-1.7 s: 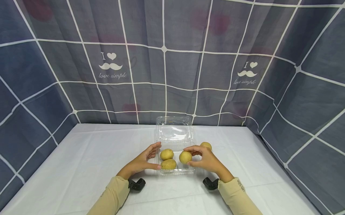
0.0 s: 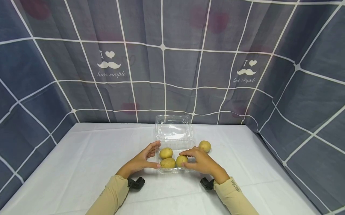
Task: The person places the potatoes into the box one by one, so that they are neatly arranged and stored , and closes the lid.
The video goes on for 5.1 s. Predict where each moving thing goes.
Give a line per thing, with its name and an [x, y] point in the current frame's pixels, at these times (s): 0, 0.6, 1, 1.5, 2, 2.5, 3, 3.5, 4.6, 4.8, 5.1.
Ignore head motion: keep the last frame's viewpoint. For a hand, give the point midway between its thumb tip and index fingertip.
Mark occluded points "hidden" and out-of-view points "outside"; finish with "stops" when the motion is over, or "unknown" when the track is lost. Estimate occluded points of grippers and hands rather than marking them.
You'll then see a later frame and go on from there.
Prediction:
right hand: [180, 161] [180, 162] [180, 162] [182, 160] [184, 155] [192, 148] [202, 141] [208, 140] [205, 147] stops

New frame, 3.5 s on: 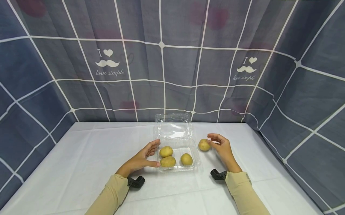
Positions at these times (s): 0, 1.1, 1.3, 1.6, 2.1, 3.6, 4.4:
oval yellow potato: [204, 145] [204, 145] [204, 145] [204, 144] [205, 142] [199, 140] [195, 142]
right hand: [208, 139] [205, 145] [205, 145] [206, 145] [206, 142] [200, 142] [196, 143]

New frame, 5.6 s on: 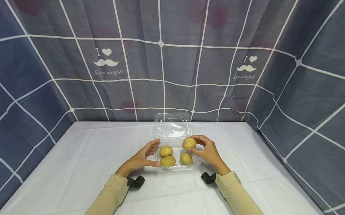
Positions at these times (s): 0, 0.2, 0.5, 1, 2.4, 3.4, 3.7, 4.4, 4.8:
oval yellow potato: [189, 144] [188, 144] [187, 143] [186, 145] [181, 148] stops
right hand: [189, 145] [188, 145] [186, 144] [185, 145] [181, 147] [187, 142] [194, 138] [196, 140] [193, 142]

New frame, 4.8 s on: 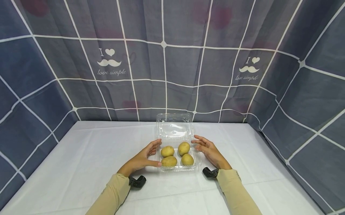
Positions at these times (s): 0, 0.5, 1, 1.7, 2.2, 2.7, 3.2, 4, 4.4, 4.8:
clear plastic hinged box lid: [175, 127] [175, 126] [176, 124] [177, 125] [178, 128] [179, 132] [179, 138] [179, 145] [179, 147] [178, 150]

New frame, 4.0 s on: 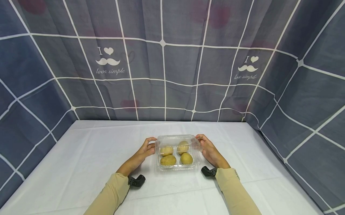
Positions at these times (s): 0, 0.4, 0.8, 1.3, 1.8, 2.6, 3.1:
clear plastic hinged box lid: [178, 144] [178, 146] [177, 149] [177, 151] stops
left hand: [155, 144] [155, 146] [155, 147] [157, 150] stops
right hand: [196, 140] [195, 142] [194, 145] [193, 148] stops

